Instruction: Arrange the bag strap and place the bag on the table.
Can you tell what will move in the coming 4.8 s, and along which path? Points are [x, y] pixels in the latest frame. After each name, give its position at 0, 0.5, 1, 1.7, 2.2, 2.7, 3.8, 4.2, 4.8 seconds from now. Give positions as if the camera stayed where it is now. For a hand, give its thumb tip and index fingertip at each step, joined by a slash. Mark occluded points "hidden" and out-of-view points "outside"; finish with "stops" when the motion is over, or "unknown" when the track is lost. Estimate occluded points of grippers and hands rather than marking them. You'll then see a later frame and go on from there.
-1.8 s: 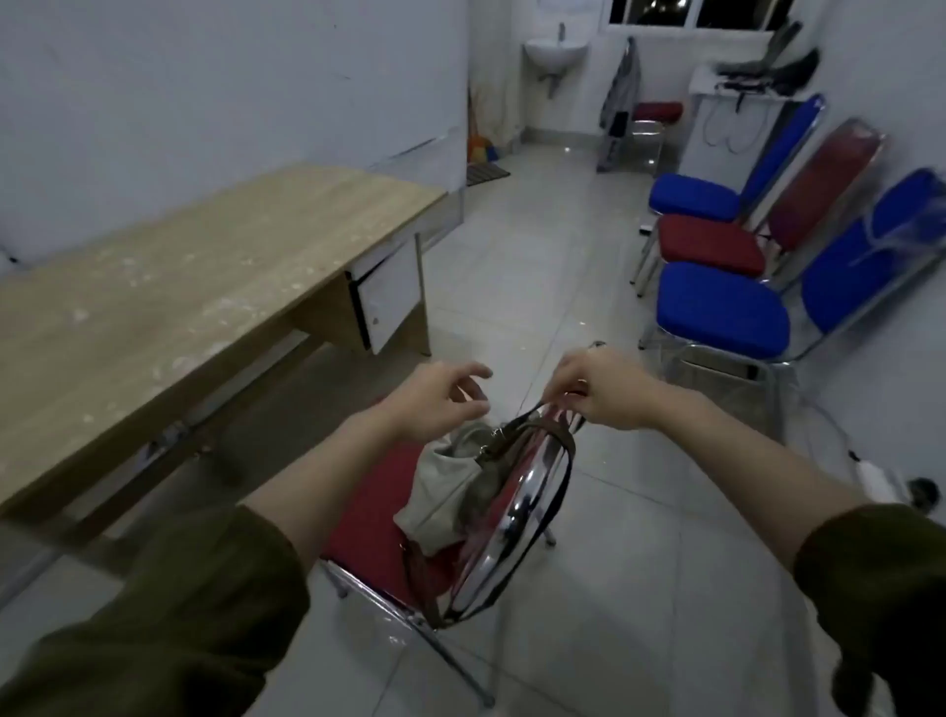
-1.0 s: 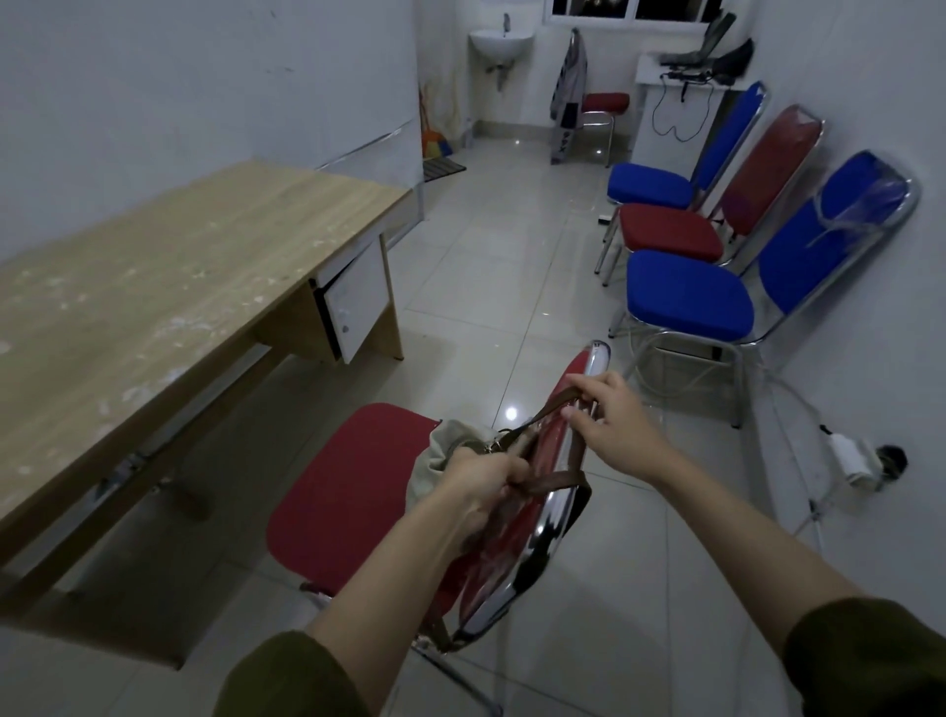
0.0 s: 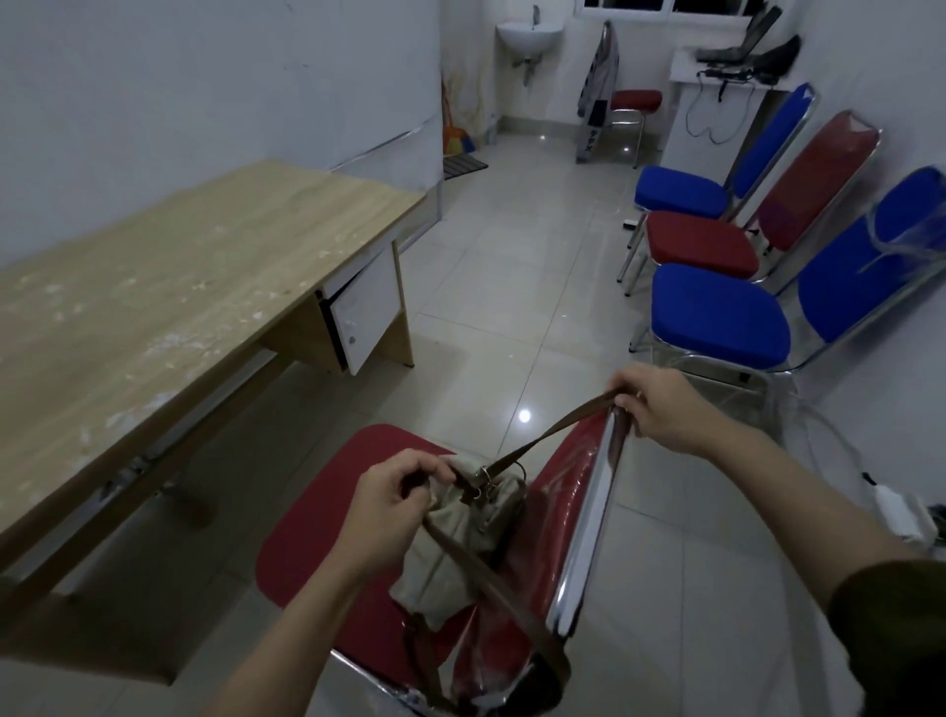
beige canvas bag with brown straps: [455, 547] [422, 520] [337, 537] [290, 536] [183, 536] [18, 394] outside outside outside
left hand: [419, 494]/[453, 485] [291, 493]/[345, 481] [370, 473]/[390, 468] [394, 505]/[409, 420] [299, 461]/[296, 450] outside outside outside outside
right hand: [614, 394]/[609, 400] [498, 361]/[498, 369] [397, 446]/[366, 434] [414, 402]/[378, 391] [384, 358]/[344, 334] [208, 290]/[191, 277] outside outside outside

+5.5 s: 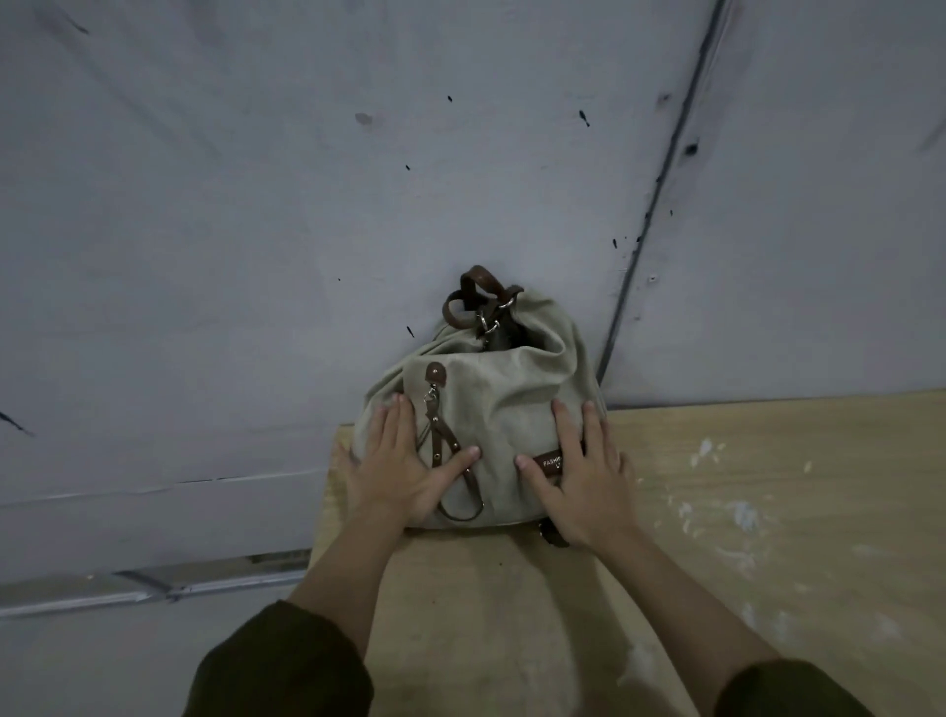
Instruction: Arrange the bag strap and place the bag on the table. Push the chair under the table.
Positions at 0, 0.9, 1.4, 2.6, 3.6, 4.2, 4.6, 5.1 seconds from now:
beige canvas bag with brown straps: [488, 414] outside stops
left hand: [476, 446]/[402, 390] outside unknown
right hand: [523, 457]/[558, 396] outside unknown

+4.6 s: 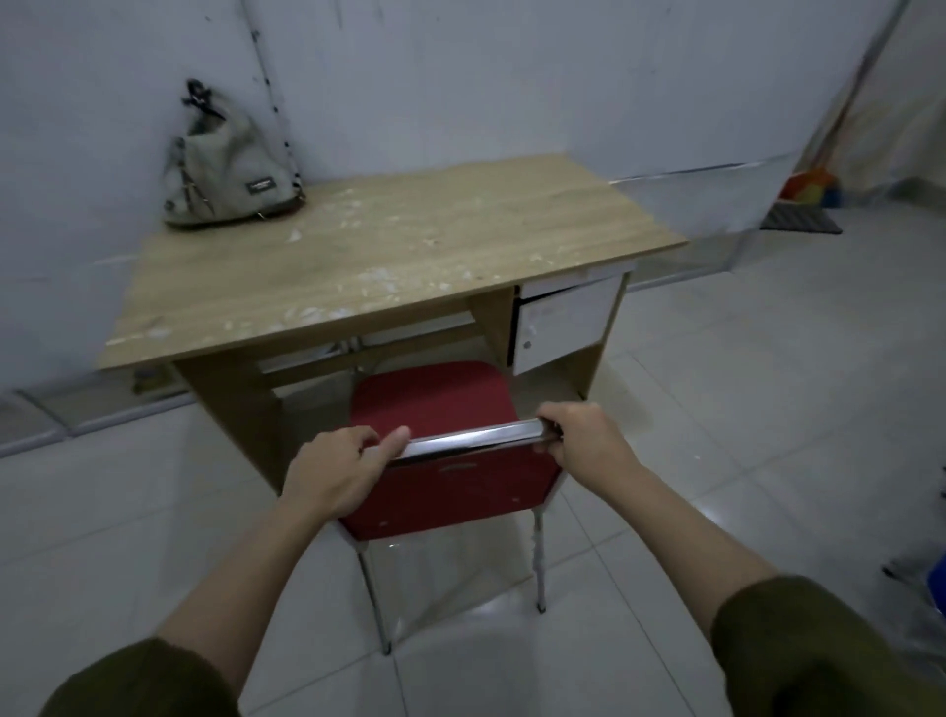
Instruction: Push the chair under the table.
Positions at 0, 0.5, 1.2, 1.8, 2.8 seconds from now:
red padded chair with chrome frame: [446, 470] [456, 420] [440, 366] [429, 360] [409, 317]
left hand: [416, 428]/[389, 454] [390, 386]/[388, 427] [371, 313]/[382, 340] [359, 314]/[370, 333] [334, 262]/[344, 283]
right hand: [540, 443]/[539, 431] [536, 390]/[542, 371] [476, 347]/[487, 321] [461, 344]/[470, 321] [434, 290]/[441, 267]

